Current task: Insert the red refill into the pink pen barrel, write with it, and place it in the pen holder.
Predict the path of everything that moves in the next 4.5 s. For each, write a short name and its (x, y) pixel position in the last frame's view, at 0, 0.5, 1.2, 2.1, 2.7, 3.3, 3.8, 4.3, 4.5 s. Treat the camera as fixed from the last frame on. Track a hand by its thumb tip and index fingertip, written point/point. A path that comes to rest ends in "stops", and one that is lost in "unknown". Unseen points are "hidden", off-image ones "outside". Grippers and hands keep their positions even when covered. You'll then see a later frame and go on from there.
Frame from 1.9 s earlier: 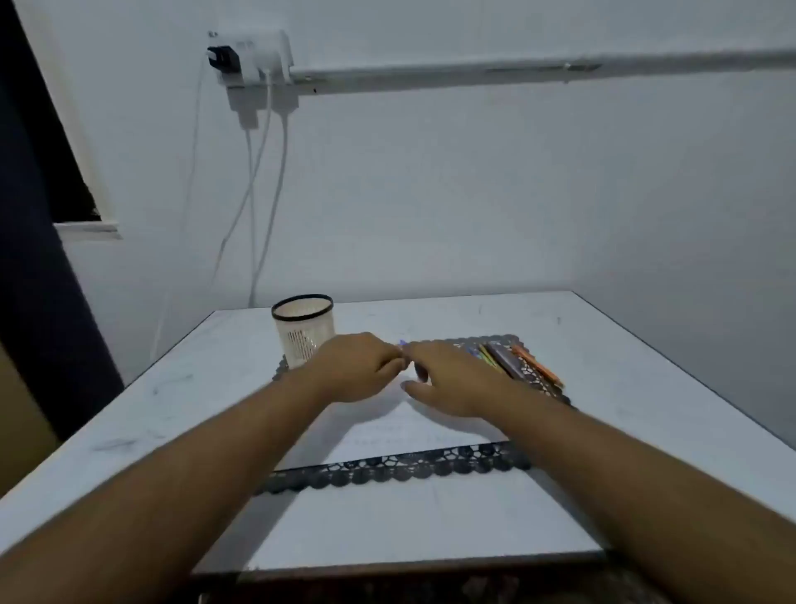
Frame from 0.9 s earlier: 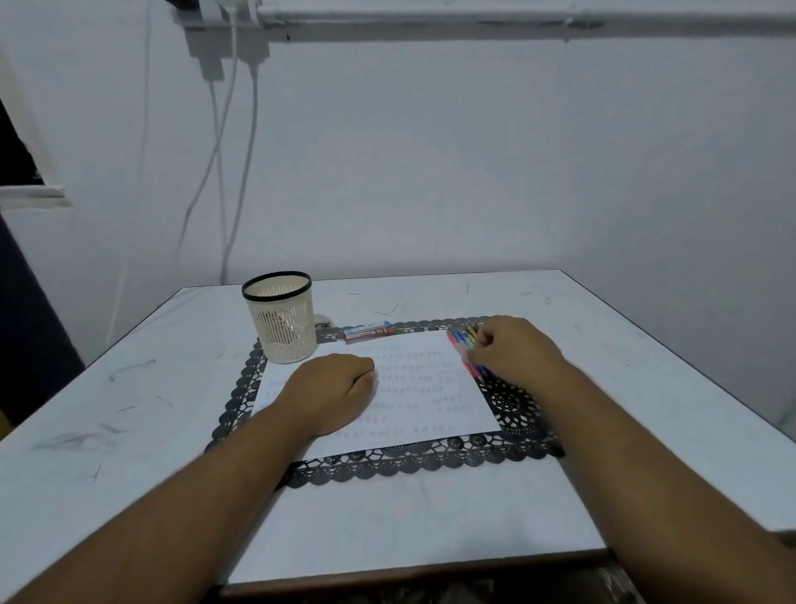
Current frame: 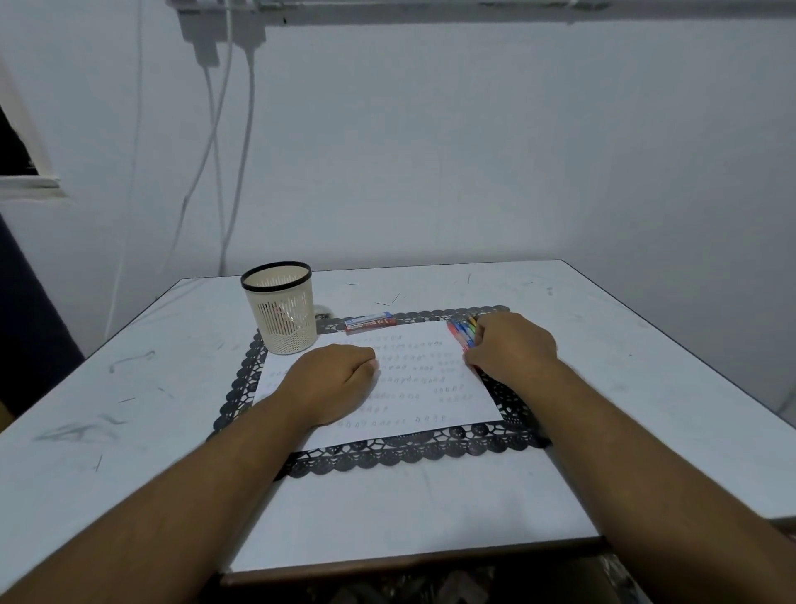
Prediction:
pink mechanical pen: (460, 340) (459, 340) (369, 351) (360, 362) (354, 359) stops
left hand: (370, 359)/(353, 380) (371, 358)/(353, 381) (367, 351)/(367, 337) (355, 357)/(359, 358) stops
right hand: (471, 354)/(481, 343) (467, 352)/(480, 350) (396, 349)/(404, 355) (400, 357)/(402, 361) (388, 355)/(387, 360) (397, 350)/(397, 357) (406, 348)/(403, 355) (403, 359)/(399, 363) (400, 352)/(394, 355)

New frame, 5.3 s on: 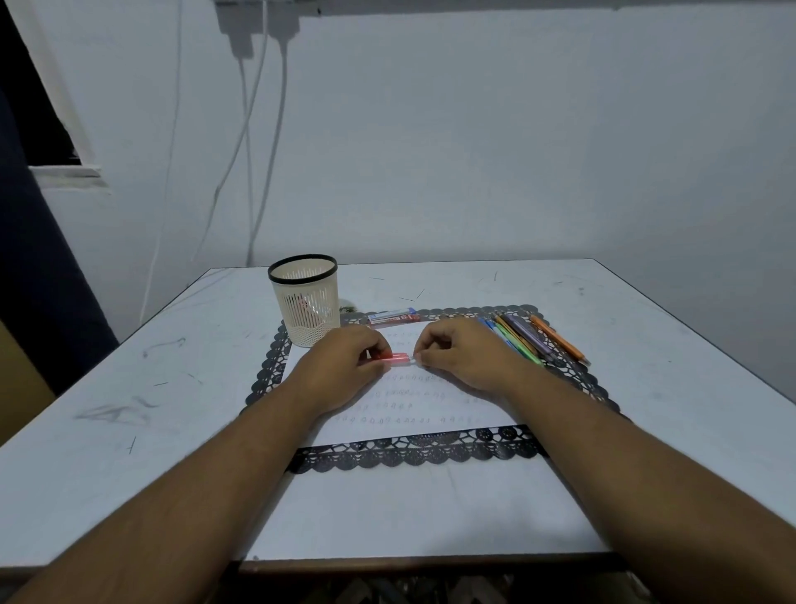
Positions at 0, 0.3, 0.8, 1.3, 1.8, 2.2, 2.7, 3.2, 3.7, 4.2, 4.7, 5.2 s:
pink mechanical pen: (386, 360) (387, 360) (385, 358) (385, 356) (399, 367) (392, 372) (412, 368) (411, 363) (411, 361) (403, 359) stops
tiny pen end plug: (413, 359) (415, 359) (421, 356) (440, 351) (433, 358) (433, 356) hidden hidden hidden hidden hidden hidden
left hand: (390, 359)/(390, 357) (392, 360)/(391, 357) (390, 358)/(388, 358) (385, 354)/(388, 352) (402, 366)/(407, 357) (379, 374)/(391, 365) (399, 371)/(407, 363) (394, 366)/(399, 364) (398, 366)/(401, 358) (385, 324)/(381, 303) (384, 326)/(385, 314) (387, 326)/(386, 314)
right hand: (417, 357)/(416, 360) (419, 358)/(418, 361) (428, 355)/(427, 359) (447, 349)/(447, 352) (436, 359)/(438, 361) (438, 354)/(438, 353) (434, 343)/(433, 347) (417, 318)/(410, 320) (409, 317)/(409, 315) (403, 309)/(399, 303) (412, 310)/(404, 298) (423, 299)/(407, 298)

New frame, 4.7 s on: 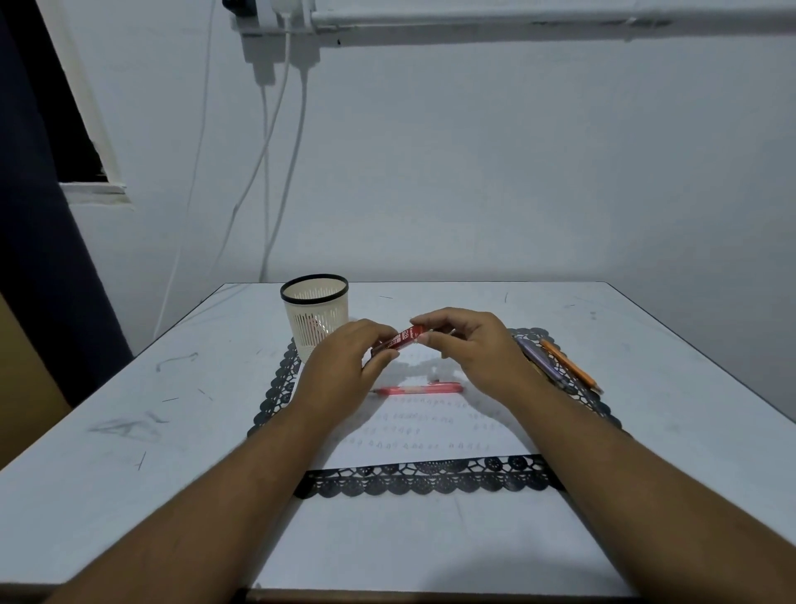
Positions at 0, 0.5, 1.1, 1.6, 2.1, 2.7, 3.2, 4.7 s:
red refill case: (400, 339) (402, 337) (399, 332) (391, 325) (395, 327) (393, 321) (396, 322) (405, 341)
left hand: (394, 348)/(395, 336) (397, 347)/(396, 335) (394, 336)/(391, 314) (389, 324)/(391, 320) (396, 327)/(393, 316) (396, 325)/(391, 314) (402, 326)/(394, 314) (401, 367)/(402, 348)
right hand: (422, 333)/(414, 320) (434, 322)/(418, 321) (425, 337)/(418, 343) (405, 347)/(396, 349) (412, 343)/(401, 347) (409, 339)/(395, 342) (416, 338)/(408, 340) (433, 328)/(432, 319)

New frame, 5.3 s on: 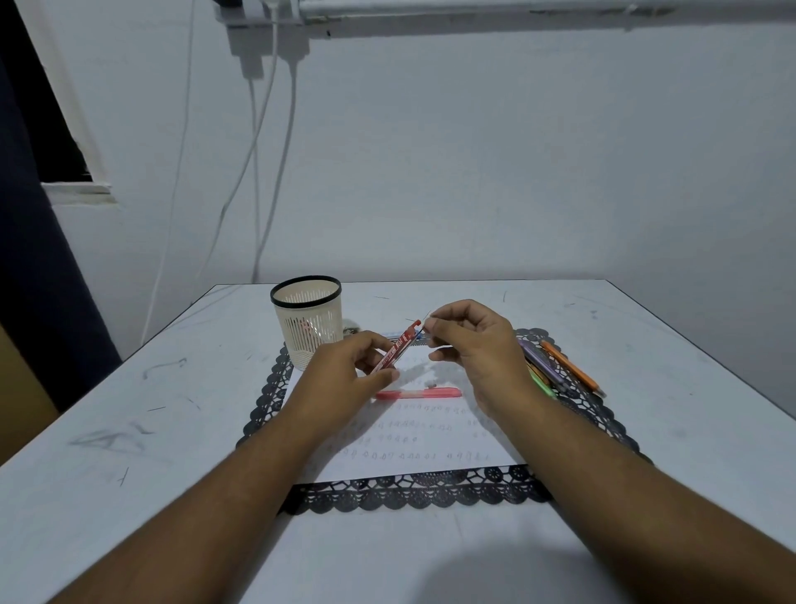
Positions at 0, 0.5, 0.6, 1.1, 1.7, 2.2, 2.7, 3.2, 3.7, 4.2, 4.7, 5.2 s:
pink mechanical pen: (418, 394) (418, 394) (418, 394) (418, 394) (418, 394) (418, 394) (418, 394) (418, 394) (418, 394) (465, 377) (441, 381) (441, 347)
red refill case: (398, 346) (399, 346) (400, 346) (399, 344) (395, 346) (396, 353) (389, 347) (400, 327) stops
thin refill lead: hidden hidden hidden (422, 325) (420, 326) (435, 312) (447, 314) (457, 316) (467, 318) (465, 314) (462, 310) (459, 305)
left hand: (396, 374)/(396, 352) (399, 374)/(398, 354) (399, 372)/(398, 354) (398, 372)/(398, 355) (398, 373)/(393, 357) (398, 378)/(396, 358) (396, 368)/(393, 306) (398, 348)/(403, 307) (385, 329)/(396, 326) (430, 366)/(428, 365) (411, 384)/(412, 389) (409, 361)/(412, 364)
right hand: (429, 324)/(431, 321) (431, 318)/(436, 321) (429, 318)/(434, 321) (430, 319)/(434, 313) (429, 316)/(432, 311) (446, 299)/(444, 299) (459, 299)/(457, 300) (458, 310)/(458, 301) (469, 306)/(470, 300) (473, 306)/(479, 305) (471, 303)/(477, 305) (471, 287)/(479, 284)

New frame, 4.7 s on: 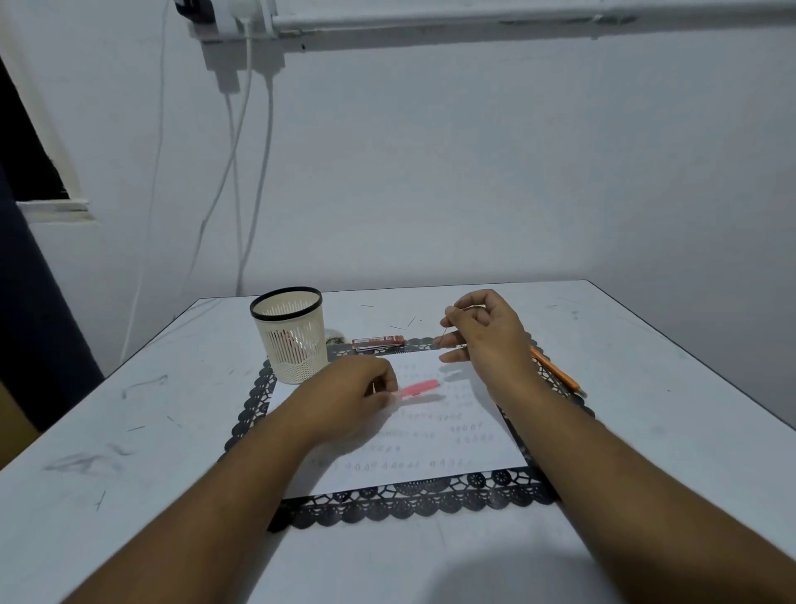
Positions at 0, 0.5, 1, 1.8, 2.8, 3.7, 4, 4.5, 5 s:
pink mechanical pen: (400, 394) (395, 364) (394, 363) (393, 362) (393, 360) (377, 358) (377, 366) stops
thin refill lead: (440, 316) (436, 312) (435, 315) (438, 308) (418, 325) hidden hidden hidden hidden
left hand: (393, 393)/(394, 398) (390, 370)/(392, 372) (391, 369)/(392, 372) (391, 366)/(392, 371) (389, 364)/(390, 366) (375, 362)/(375, 367) (377, 367)/(375, 372) stops
right hand: (450, 309)/(455, 311) (447, 294)/(455, 291) (448, 295)/(455, 291) (450, 292)/(460, 288) (426, 317)/(422, 324) (420, 378)/(422, 383) (419, 383)/(419, 386) (425, 388)/(423, 394) (431, 340)/(423, 338)

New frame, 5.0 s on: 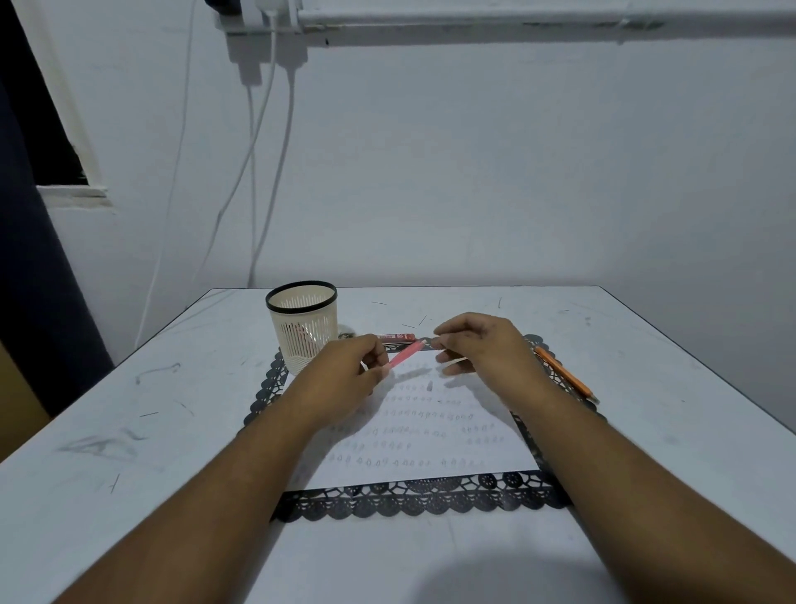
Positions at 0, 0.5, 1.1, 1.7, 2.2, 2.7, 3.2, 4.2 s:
pink mechanical pen: (392, 364) (397, 361) (392, 360) (396, 362) (398, 361) (398, 361) (399, 361) (428, 341)
small silver pen cap: (429, 387) (429, 387) (429, 387) (436, 350) (435, 338) (434, 343) (436, 343) (454, 290)
left hand: (389, 365)/(388, 371) (393, 365)/(394, 369) (387, 364)/(388, 368) (391, 366)/(391, 371) (394, 364)/(393, 369) (393, 363)/(393, 368) (396, 363)/(397, 368) (417, 373)/(417, 377)
right hand: (446, 340)/(438, 337) (437, 337)/(433, 339) (436, 363)/(433, 366) (437, 348)/(434, 356) (440, 337)/(434, 337) (440, 335)/(435, 339) (439, 328)/(437, 344) (449, 305)/(433, 312)

